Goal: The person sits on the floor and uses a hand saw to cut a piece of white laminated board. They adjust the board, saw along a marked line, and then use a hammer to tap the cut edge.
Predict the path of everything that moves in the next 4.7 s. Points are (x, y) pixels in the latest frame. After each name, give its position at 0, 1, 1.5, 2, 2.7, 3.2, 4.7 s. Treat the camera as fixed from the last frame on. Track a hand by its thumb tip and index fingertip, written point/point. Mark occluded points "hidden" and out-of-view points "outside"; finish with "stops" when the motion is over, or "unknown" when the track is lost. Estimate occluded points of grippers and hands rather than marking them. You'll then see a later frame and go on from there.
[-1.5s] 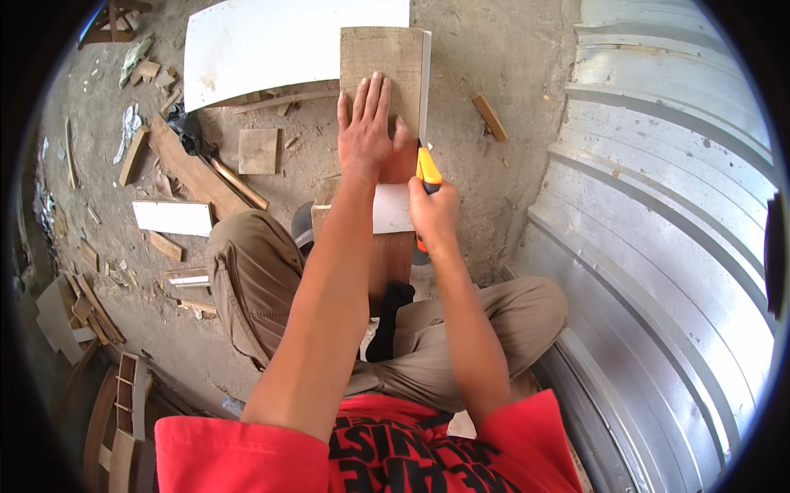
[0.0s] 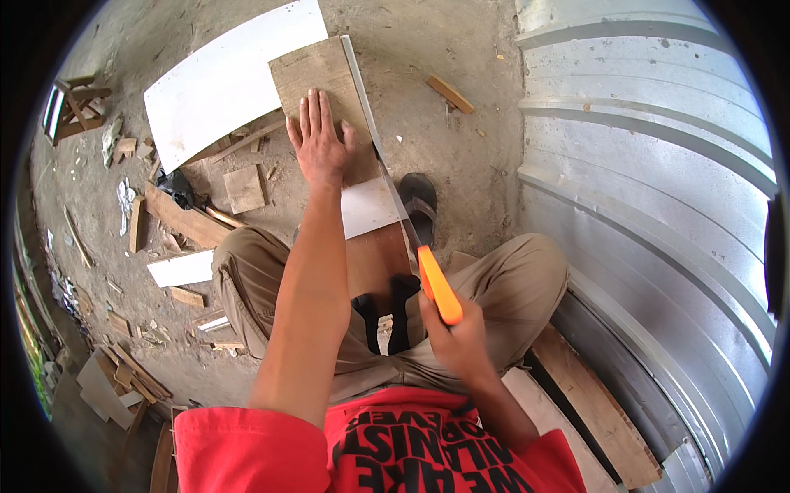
hand saw with orange handle: (422, 253) (394, 175) (405, 178) (507, 96) (449, 148) stops
brown wooden plank: (333, 105) (333, 105) (333, 105) (333, 105) (333, 105) (328, 117) (345, 137)
narrow white laminated board: (368, 205) (368, 205) (368, 205) (368, 205) (368, 205) (368, 205) (363, 226)
left hand: (342, 123)/(321, 92) (349, 122)/(328, 89) (361, 122)/(338, 91) (351, 120)/(331, 89) (308, 171)/(295, 126) (319, 170)/(296, 152) (339, 207)/(320, 183)
right hand: (425, 300)/(425, 308) (387, 193)/(390, 198) (413, 192)/(422, 204) (528, 144)/(513, 159) (402, 173)/(411, 164) (377, 174)/(386, 157) (390, 204)/(399, 188)

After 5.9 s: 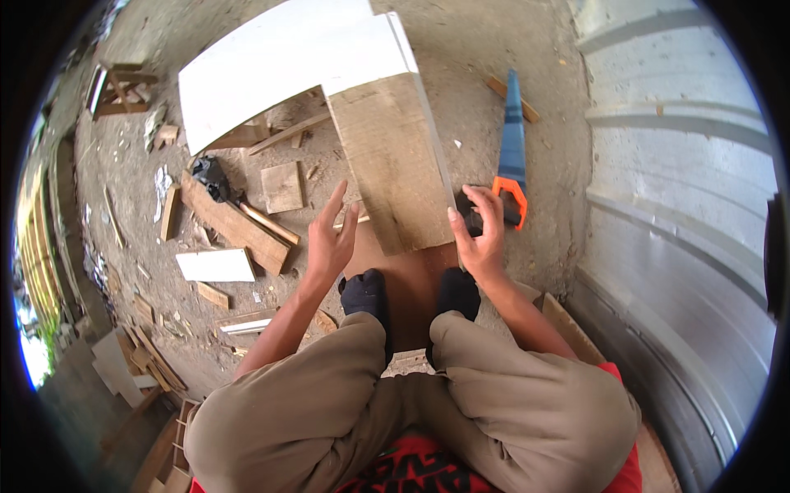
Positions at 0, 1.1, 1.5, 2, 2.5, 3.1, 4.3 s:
brown wooden plank: (393, 164) (392, 168) (389, 164) (389, 164) (385, 166) (395, 170) (412, 166)
left hand: (357, 208)/(344, 184) (357, 184)/(346, 168) (353, 184)/(339, 168) (350, 185)/(338, 168) (350, 185)/(338, 169) (364, 190)/(355, 176) (400, 263)/(382, 217)
right hand: (451, 214)/(467, 190) (427, 190)/(439, 162) (425, 191)/(435, 162) (425, 191)/(436, 161) (425, 191)/(436, 162) (432, 189)/(443, 163) (446, 182)/(458, 155)

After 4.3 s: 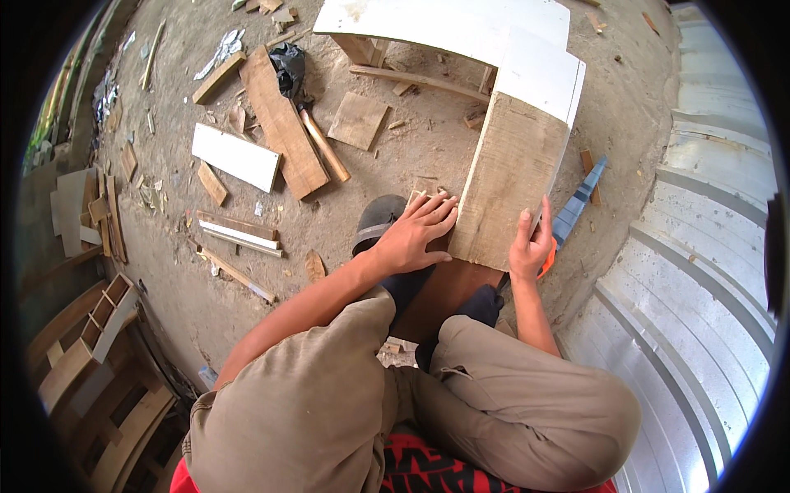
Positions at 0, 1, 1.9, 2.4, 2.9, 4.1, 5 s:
hand saw with orange handle: (569, 217) (569, 217) (569, 217) (569, 217) (561, 217) (659, 299) (570, 355)
brown wooden plank: (509, 182) (510, 185) (529, 187) (521, 183) (528, 166) stops
left hand: (448, 257)/(459, 209) (443, 256)/(451, 222) (508, 137)/(518, 91) (496, 140)/(456, 159) (494, 140)/(453, 159) stops
right hand: (527, 213)/(545, 197) (521, 212)/(536, 198) (512, 208)/(519, 198) (510, 209)/(519, 198) (523, 263)/(543, 251) (676, 359)/(662, 363) (534, 430)/(539, 437)

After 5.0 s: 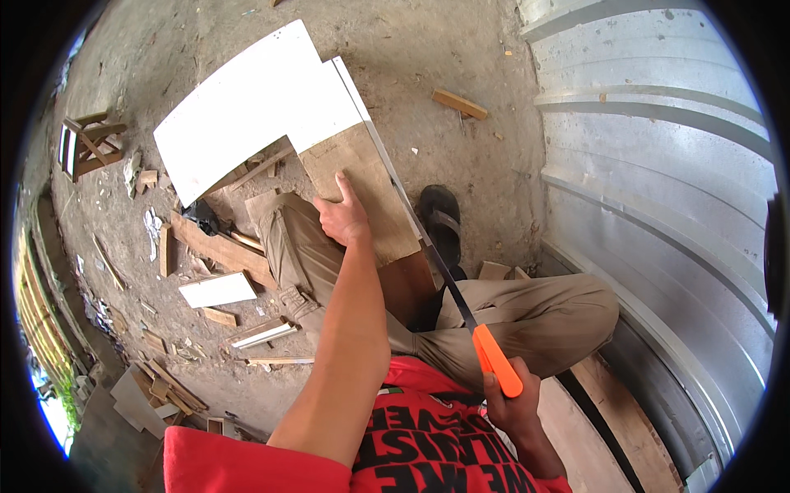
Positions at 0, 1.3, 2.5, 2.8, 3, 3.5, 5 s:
hand saw with orange handle: (464, 308) (442, 305) (387, 188) (398, 208) (440, 284) (386, 177) (389, 188)
left hand: (341, 172)/(327, 199) (329, 157)/(315, 187) (330, 159)/(315, 190) (328, 158)/(316, 189) (327, 157)/(316, 188) (333, 157)/(310, 185) (327, 158)/(316, 189)
right hand: (481, 373)/(496, 375) (442, 357)/(457, 358) (388, 231)/(396, 229) (400, 260)/(413, 267) (446, 341)/(458, 347) (387, 219)/(397, 229) (388, 223)/(402, 231)

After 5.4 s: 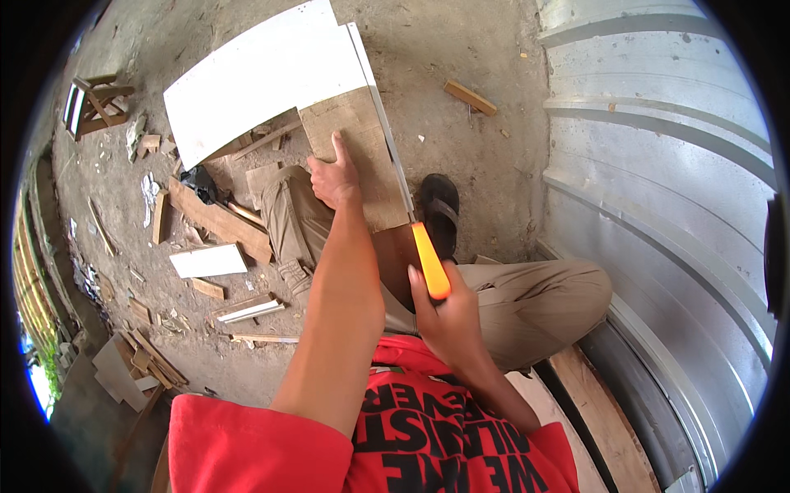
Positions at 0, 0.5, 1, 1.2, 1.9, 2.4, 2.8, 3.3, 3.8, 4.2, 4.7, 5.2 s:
hand saw with orange handle: (416, 224) (402, 170) (414, 212) (445, 262) (393, 148) (395, 150) (394, 152) (441, 252) (432, 206) (400, 180) (404, 214) (387, 188)
right hand: (416, 277)/(429, 283) (403, 193)/(414, 204) (414, 257)/(428, 261) (446, 317)/(458, 322) (383, 167)/(396, 182) (384, 171)/(396, 194) (385, 172)/(397, 191) (439, 303)/(446, 328) (430, 237)/(442, 261) (395, 225)/(403, 238) (394, 273)/(400, 281) (372, 214)/(381, 217)

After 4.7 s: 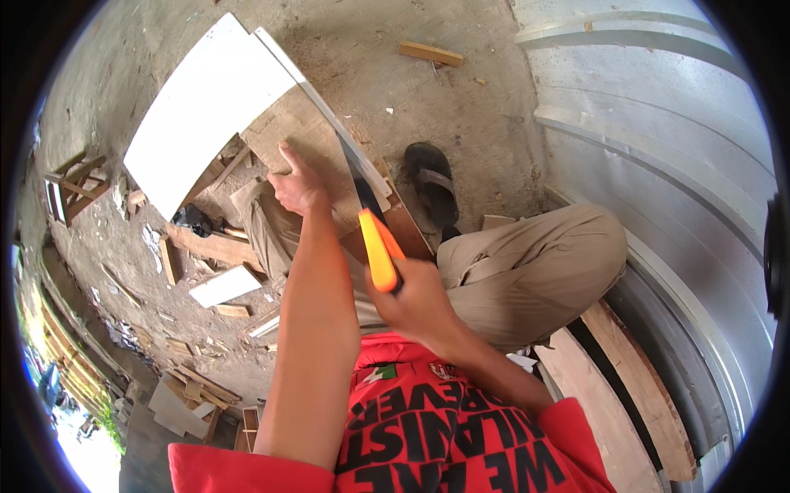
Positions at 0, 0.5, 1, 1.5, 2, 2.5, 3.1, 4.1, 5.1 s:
hand saw with orange handle: (369, 212) (352, 184) (356, 164) (396, 255) (353, 167) (404, 275) (375, 197) (449, 108) (464, 157)
brown wooden plank: (314, 154) (314, 154) (314, 154) (314, 154) (314, 154) (314, 154) (305, 146) (314, 166) (323, 198)
narrow white laminated board: (260, 80) (260, 80) (260, 80) (260, 80) (260, 80) (260, 80) (249, 80) (247, 81) (251, 146)
left hand: (285, 141)/(281, 175) (286, 142)/(275, 177) (289, 139)/(285, 174) (288, 139)/(286, 173) (290, 139)/(290, 174) (285, 138)/(277, 174) (274, 138)/(269, 175) (270, 133)/(272, 167) (264, 178)/(301, 157)
right hand: (372, 280)/(384, 284) (343, 217)/(355, 216) (361, 210)/(372, 211) (401, 319)/(416, 318) (353, 206)/(368, 213) (408, 353)/(422, 352) (345, 261)/(359, 248) (475, 174)/(477, 171) (396, 238)/(398, 217)

